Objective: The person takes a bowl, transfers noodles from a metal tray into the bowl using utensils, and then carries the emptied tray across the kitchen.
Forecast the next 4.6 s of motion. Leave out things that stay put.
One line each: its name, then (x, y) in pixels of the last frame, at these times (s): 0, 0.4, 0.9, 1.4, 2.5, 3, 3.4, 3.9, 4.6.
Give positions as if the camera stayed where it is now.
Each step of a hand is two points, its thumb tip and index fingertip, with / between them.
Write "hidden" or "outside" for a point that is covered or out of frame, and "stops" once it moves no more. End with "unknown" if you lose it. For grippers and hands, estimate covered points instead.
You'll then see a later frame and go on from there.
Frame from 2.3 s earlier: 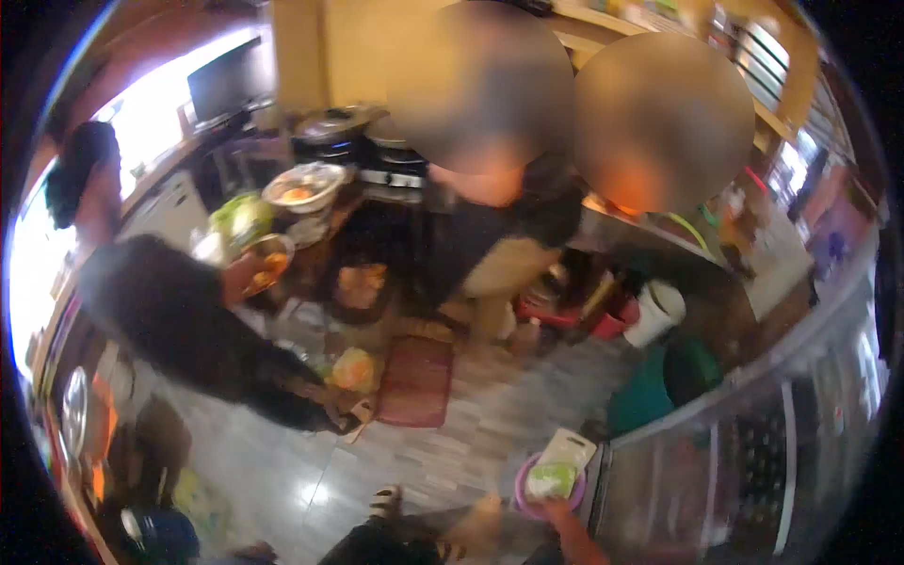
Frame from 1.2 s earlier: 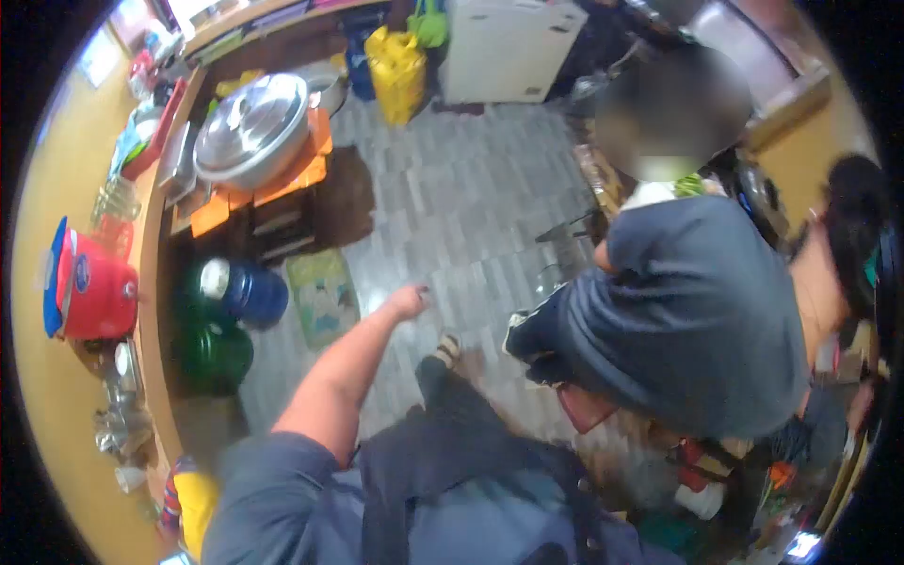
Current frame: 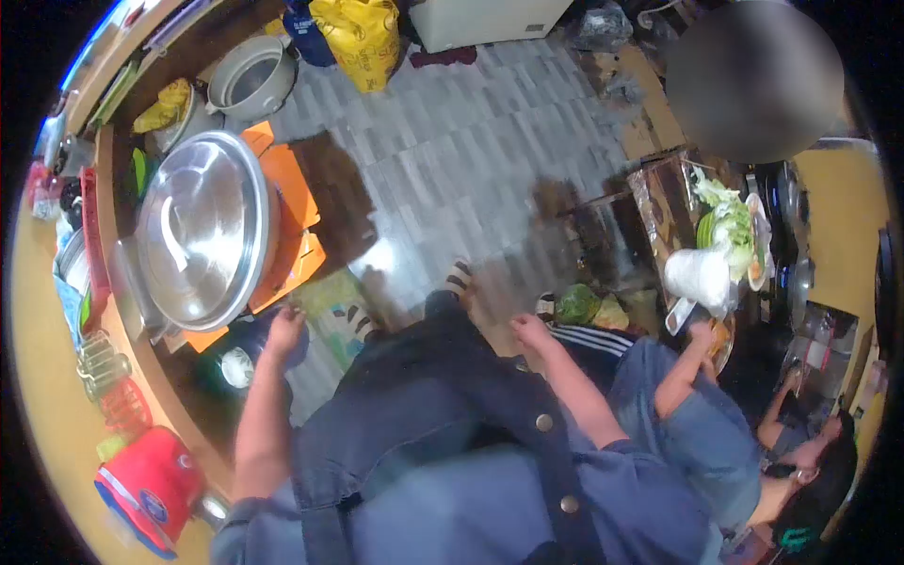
left hand: (303, 312)/(297, 304) (362, 316)/(355, 309) (359, 183)/(355, 181) (347, 95)/(342, 98) (310, 87)/(304, 91) (296, 126)/(291, 130) (284, 60)/(279, 64) (313, 40)/(309, 45) (376, 62)/(376, 61)
right hand: (511, 323)/(513, 323) (562, 292)/(563, 293) (521, 188)/(523, 191) (510, 129)/(515, 135) (507, 108)/(513, 114) (448, 48)/(453, 51) (432, 31)/(433, 33) (453, 64)/(458, 68) (518, 179)/(520, 183)

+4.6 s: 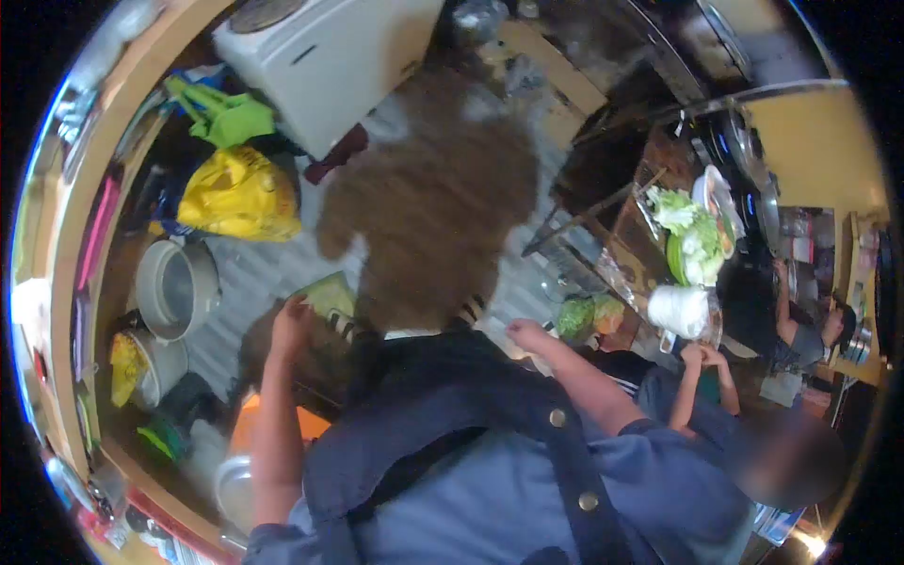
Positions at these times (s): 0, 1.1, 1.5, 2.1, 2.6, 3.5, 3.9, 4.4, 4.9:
left hand: (312, 308)/(306, 296) (441, 288)/(429, 279) (388, 84)/(392, 75) outside outside outside outside outside outside
right hand: (505, 333)/(506, 329) (579, 340)/(575, 344) (555, 225)/(553, 230) (558, 212)/(555, 218) (565, 153)/(564, 157) (591, 126)/(589, 131) (584, 153)/(579, 151) (575, 174)/(572, 180) (559, 152)/(557, 155)

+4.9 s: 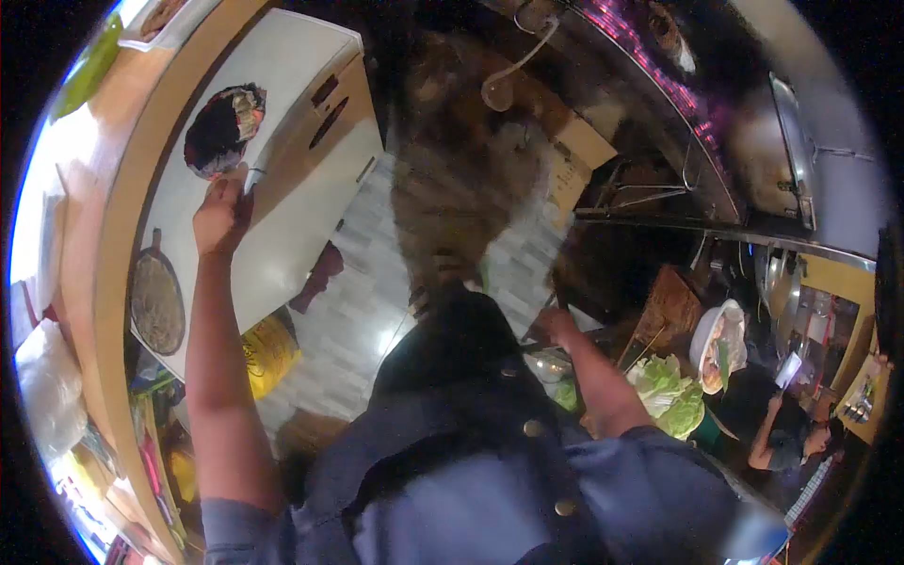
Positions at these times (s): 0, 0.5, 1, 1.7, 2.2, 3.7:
left hand: (244, 195)/(238, 174) (242, 197)/(236, 188) (244, 193)/(240, 176) (239, 193)/(228, 176) (243, 188)/(231, 180) (233, 183)/(218, 166)
right hand: (537, 321)/(536, 318) (532, 356)/(529, 351) (575, 384)/(568, 381) (556, 380)/(551, 377) (538, 356)/(536, 357) (507, 402)/(507, 400)

